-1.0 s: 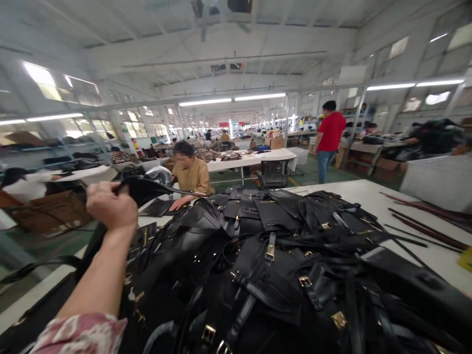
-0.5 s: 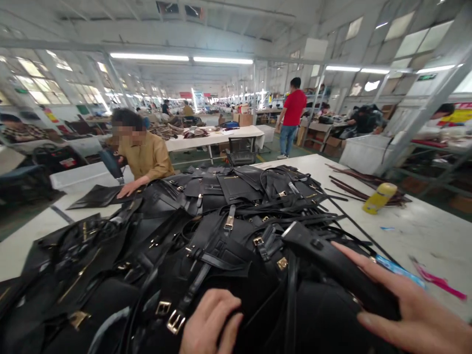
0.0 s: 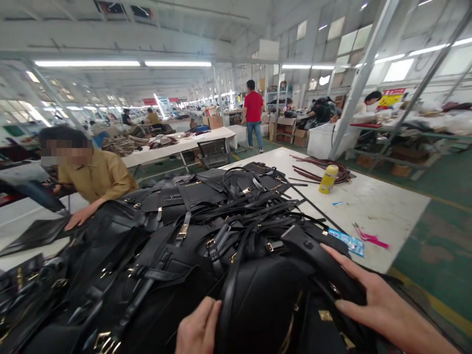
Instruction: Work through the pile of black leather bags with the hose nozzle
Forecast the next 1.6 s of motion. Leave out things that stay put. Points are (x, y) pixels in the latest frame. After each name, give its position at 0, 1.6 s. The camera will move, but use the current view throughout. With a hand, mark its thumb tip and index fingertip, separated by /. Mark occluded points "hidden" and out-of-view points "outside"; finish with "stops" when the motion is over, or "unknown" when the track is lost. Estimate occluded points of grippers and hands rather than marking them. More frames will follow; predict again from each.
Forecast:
black handheld hose nozzle: (323, 262) (288, 248)
black leather bag with gold buckles: (265, 305) (272, 288)
left hand: (207, 302)/(206, 320) (253, 275)/(255, 278)
right hand: (342, 300)/(322, 247) (309, 282)/(287, 231)

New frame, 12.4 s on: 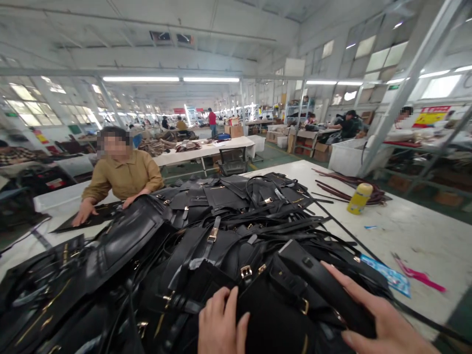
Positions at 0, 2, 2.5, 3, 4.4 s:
black handheld hose nozzle: (324, 287) (314, 296) (301, 283) (299, 320) (254, 348)
black leather bag with gold buckles: (269, 320) (226, 300) (229, 308) (221, 305) (218, 268)
left hand: (253, 309)/(249, 283) (207, 262)/(205, 263) (207, 262)/(203, 266) (197, 305)/(197, 283) (180, 269)/(182, 267)
right hand: (348, 332)/(323, 264) (340, 345)/(306, 281) (335, 341)/(301, 269) outside/(290, 301) outside/(251, 314)

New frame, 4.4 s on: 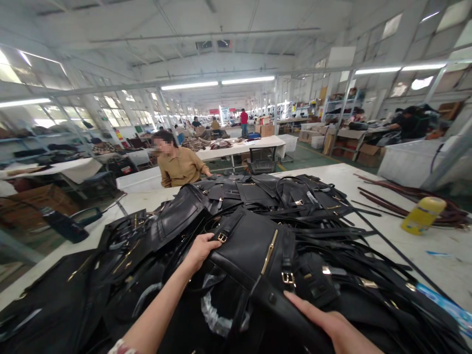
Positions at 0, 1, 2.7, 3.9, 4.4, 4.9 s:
black handheld hose nozzle: (288, 315) (234, 302) (346, 323) (311, 307) (329, 256) (332, 222)
black leather bag with gold buckles: (252, 251) (261, 266) (259, 257) (250, 253) (254, 242) (267, 244)
left hand: (223, 244)/(223, 242) (213, 305)/(222, 286) (252, 297)/(261, 284) (252, 283)/(253, 275) (265, 285)/(269, 288) (243, 256)/(241, 238)
right hand: outside/(285, 290) (259, 346)/(227, 282) outside/(328, 298) outside/(300, 291) (348, 286)/(327, 242) (345, 247)/(333, 210)

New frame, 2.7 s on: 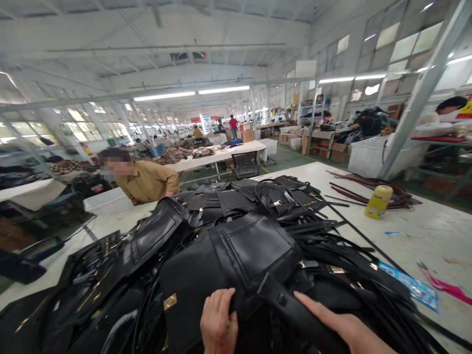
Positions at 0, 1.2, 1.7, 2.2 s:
black handheld hose nozzle: (299, 315) (267, 307) (294, 253) (291, 222)
black leather bag with gold buckles: (232, 265) (224, 263) (227, 252) (237, 251)
left hand: (225, 309)/(234, 293) (226, 294)/(227, 286) (237, 294)/(242, 296) (213, 268)/(211, 249)
right hand: outside/(286, 295) outside/(259, 293) (309, 279)/(293, 240) (300, 243)/(293, 211)

